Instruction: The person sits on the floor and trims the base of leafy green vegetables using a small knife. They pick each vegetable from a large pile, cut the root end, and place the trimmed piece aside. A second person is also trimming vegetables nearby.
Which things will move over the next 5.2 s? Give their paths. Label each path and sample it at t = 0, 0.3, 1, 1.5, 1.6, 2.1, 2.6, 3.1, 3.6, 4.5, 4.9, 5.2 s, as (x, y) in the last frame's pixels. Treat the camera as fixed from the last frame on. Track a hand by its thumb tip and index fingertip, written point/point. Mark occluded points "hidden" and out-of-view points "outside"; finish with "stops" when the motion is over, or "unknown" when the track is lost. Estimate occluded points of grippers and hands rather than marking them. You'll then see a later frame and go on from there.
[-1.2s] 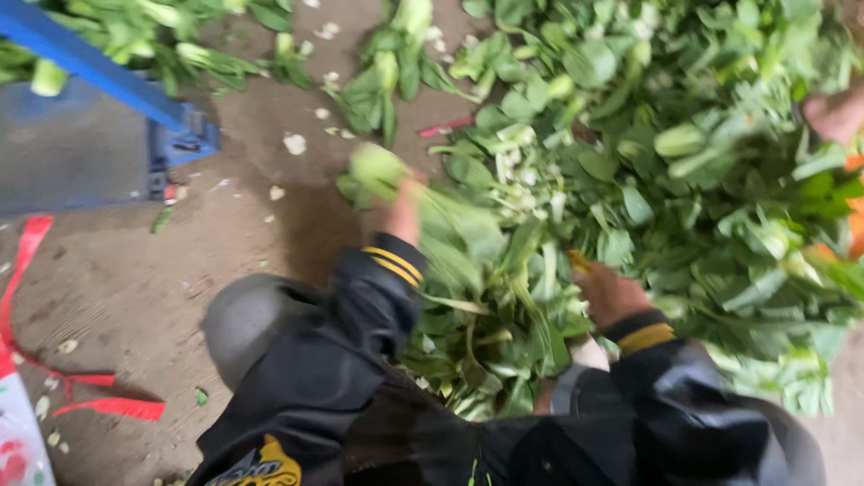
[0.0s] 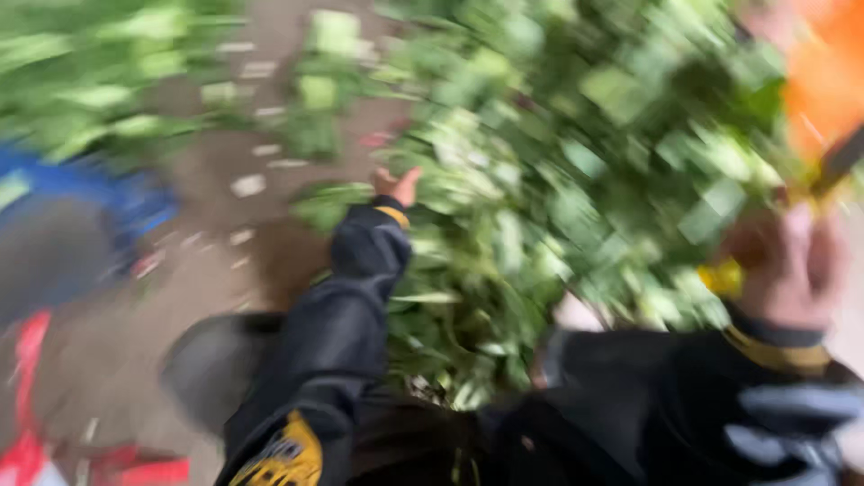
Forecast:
yellow utility knife: (790, 209) outside outside outside outside outside outside (828, 295) (501, 254) (464, 277) stops
bok choy with round base: hidden hidden (536, 278) (536, 278) (536, 278) (536, 278) (535, 258) (535, 237) (464, 226) (449, 258) (452, 265) (449, 268)
left hand: (422, 160)/(389, 155) (517, 218)/(507, 204) (493, 251)/(511, 231) (561, 223)/(547, 194) (576, 212)/(574, 188) (525, 247)/(532, 222) (564, 230)/(588, 212) (546, 249)/(541, 222) (474, 247)/(458, 199) (449, 276)/(444, 243) (445, 281)/(443, 248) (442, 280)/(441, 249)
right hand: (795, 218)/(772, 205) outside outside/(857, 436) outside outside outside outside (853, 305)/(813, 280) (501, 276)/(504, 239) (464, 296)/(475, 258) stops

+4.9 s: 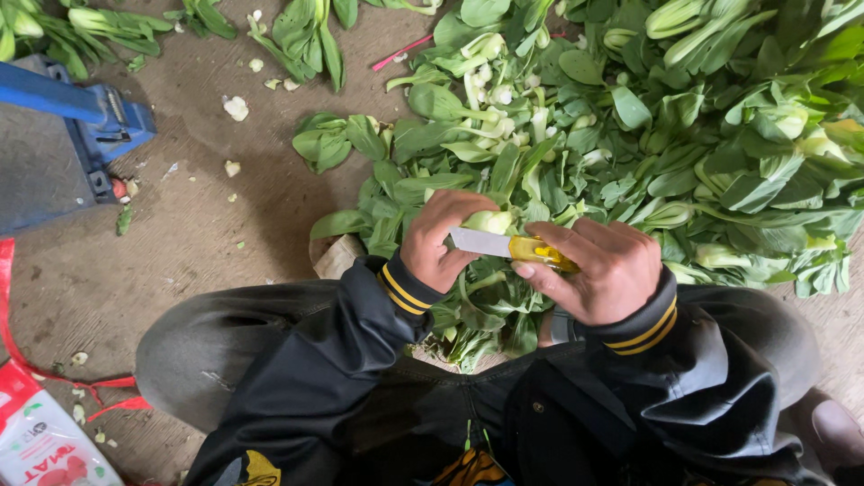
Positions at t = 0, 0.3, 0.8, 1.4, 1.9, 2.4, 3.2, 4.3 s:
yellow utility knife: (520, 248) (521, 249) (562, 213) (572, 207) (619, 151) (701, 167) outside (695, 164)
bok choy with round base: (490, 224) (488, 228) (481, 237) (364, 162) hidden hidden hidden hidden
left hand: (485, 244)/(489, 207) (483, 244)/(488, 209) (489, 251)/(486, 212) (356, 140)/(319, 149) (489, 169)/(502, 168) outside/(266, 20) (611, 242)/(613, 200) (552, 309)/(566, 233)
right hand: (518, 267)/(534, 229) (519, 268)/(534, 230) (562, 227)/(569, 200) (584, 217)/(598, 231) (634, 166)/(627, 163) (724, 191)/(694, 201) outside (612, 235)/(629, 174)

